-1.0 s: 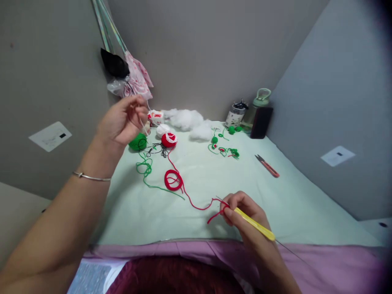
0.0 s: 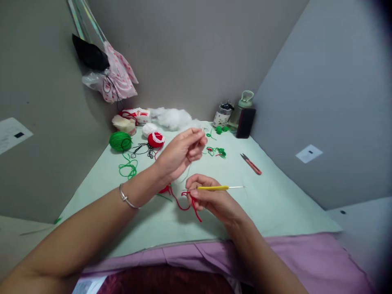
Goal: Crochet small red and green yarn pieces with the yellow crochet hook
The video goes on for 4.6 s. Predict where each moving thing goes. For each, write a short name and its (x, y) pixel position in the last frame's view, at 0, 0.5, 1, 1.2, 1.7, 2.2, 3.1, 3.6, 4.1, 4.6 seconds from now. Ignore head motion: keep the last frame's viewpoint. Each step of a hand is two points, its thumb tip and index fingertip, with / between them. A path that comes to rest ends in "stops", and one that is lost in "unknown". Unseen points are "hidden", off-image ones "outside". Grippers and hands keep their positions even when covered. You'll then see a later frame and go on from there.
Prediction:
yellow crochet hook: (213, 188) (214, 178) (232, 198) (233, 200) (236, 211) (244, 224) (238, 216) (227, 232) (248, 219) (255, 208)
small red crochet piece: (191, 196) (194, 187) (213, 203) (215, 208) (214, 219) (213, 217) (209, 208) (210, 208) (214, 210) (208, 208)
white yarn strand: (189, 167) (198, 160) (187, 172) (192, 179) (180, 179) (186, 175) (200, 186) stops
left hand: (202, 131)/(200, 136) (210, 122)/(206, 128) (193, 159)/(183, 155) (205, 171)/(206, 172) (207, 197)/(209, 212) (195, 179)/(193, 180) (210, 195)/(208, 187) (212, 199)/(207, 177) (218, 209)/(210, 179) (212, 204)/(207, 179)
right hand: (190, 190)/(188, 187) (192, 182)/(188, 172) (212, 199)/(207, 198) (214, 205)/(208, 204) (213, 216)/(207, 214) (208, 215)/(212, 210) (210, 205)/(211, 205) (217, 209)/(215, 199) (223, 208)/(220, 206) (240, 202)/(230, 204)

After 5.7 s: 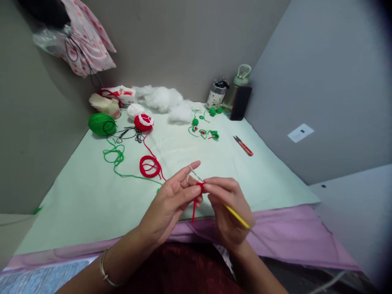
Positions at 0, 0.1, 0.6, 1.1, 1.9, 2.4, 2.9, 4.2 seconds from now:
yellow crochet hook: (236, 215) (241, 203) (237, 191) (238, 179) (239, 203) (236, 190) (241, 183) (216, 227)
right hand: (209, 195)/(203, 188) (216, 191)/(210, 185) (214, 186)/(209, 183) (224, 178)/(218, 179) (214, 192)/(209, 183) (215, 186)/(210, 184) (228, 183)/(220, 187) (202, 201)/(198, 196)

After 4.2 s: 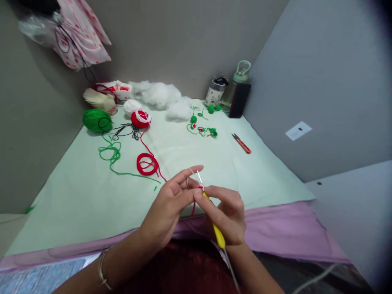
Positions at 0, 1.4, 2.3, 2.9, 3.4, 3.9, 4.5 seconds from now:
yellow crochet hook: (215, 225) (245, 189) (235, 188) (233, 180) (234, 180) (235, 225) (234, 199)
small red crochet piece: (200, 190) (189, 185) (192, 187) (196, 188) (194, 187) (194, 187) (197, 189)
white yarn strand: (191, 170) (190, 176) (188, 175) (188, 174) (187, 173) (183, 171) (187, 173)
left hand: (204, 187)/(201, 167) (198, 185)/(201, 172) (199, 187)/(201, 175) (199, 186)/(200, 175) (195, 183)/(199, 171) (198, 186)/(196, 168) (200, 187)/(201, 170)
right hand: (200, 199)/(196, 194) (226, 185)/(220, 184) (215, 186)/(208, 187) (220, 179)/(215, 181) (223, 181)/(214, 184) (205, 200)/(197, 194) (210, 187)/(202, 185)

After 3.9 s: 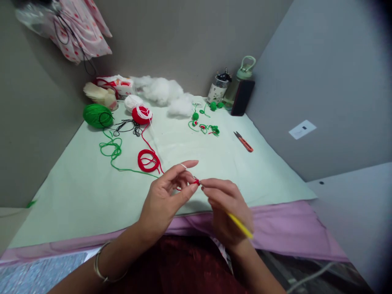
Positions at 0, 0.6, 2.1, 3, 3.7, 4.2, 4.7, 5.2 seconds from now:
yellow crochet hook: (238, 223) (238, 197) (252, 209) (236, 202) (236, 182) (243, 212) (237, 190) (235, 181)
right hand: (207, 197)/(199, 191) (212, 185)/(205, 182) (222, 197)/(213, 193) (207, 190)/(199, 185) (216, 180)/(210, 179) (213, 196)/(204, 189) (215, 183)/(208, 181) (217, 179)/(211, 179)

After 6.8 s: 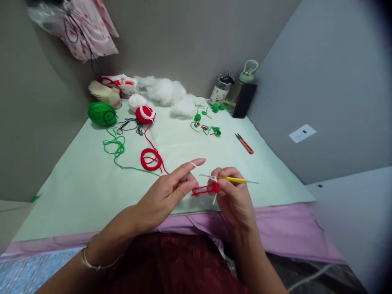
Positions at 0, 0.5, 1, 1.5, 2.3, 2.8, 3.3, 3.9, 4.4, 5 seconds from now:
yellow crochet hook: (233, 179) (238, 187) (232, 195) (232, 191) (251, 200) (237, 218) (216, 219) (237, 179) (246, 210) (232, 230)
small red crochet piece: (214, 187) (209, 186) (201, 185) (198, 183) (195, 183) (196, 187) (193, 187) (196, 184) (192, 181) (192, 180)
white yarn strand: (194, 165) (178, 158) (188, 166) (186, 164) (181, 165) (185, 166) (187, 168) (185, 167) (183, 166) (181, 163)
left hand: (199, 180)/(205, 161) (192, 178)/(192, 159) (204, 179)/(200, 163) (203, 181)/(199, 160) (198, 181)/(194, 161) (200, 181)/(197, 162) (199, 180)/(198, 163) (199, 183)/(198, 164) (198, 182)/(195, 164) (199, 181)/(195, 161)
right hand: (217, 180)/(221, 178) (210, 181)/(216, 181) (205, 183)/(208, 184) (207, 182)/(209, 180) (221, 192)/(212, 189) (209, 194)/(199, 188) (203, 191)/(196, 183) (219, 177)/(211, 180) (215, 195)/(205, 190) (202, 200)/(196, 190)

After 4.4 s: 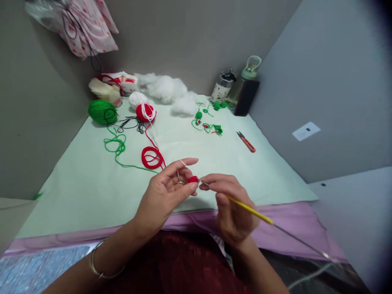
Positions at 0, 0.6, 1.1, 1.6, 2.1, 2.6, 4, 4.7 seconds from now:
yellow crochet hook: (249, 209) (235, 229) (242, 184) (245, 180) (245, 190) (233, 181) (248, 196) (239, 184)
small red crochet piece: (194, 180) (193, 179) (197, 182) (189, 177) (204, 190) (196, 181) (189, 176) (191, 181)
left hand: (199, 181)/(197, 162) (200, 179)/(196, 160) (200, 179)/(201, 163) (194, 175)/(197, 164) (213, 195)/(207, 162) (200, 179)/(197, 162) (195, 175)/(197, 162) (194, 175)/(193, 160)
right hand: (217, 193)/(207, 189) (204, 198)/(198, 188) (219, 180)/(210, 180) (217, 176)/(208, 176) (225, 187)/(220, 186) (213, 177)/(207, 176) (213, 184)/(205, 178) (214, 179)/(207, 177)

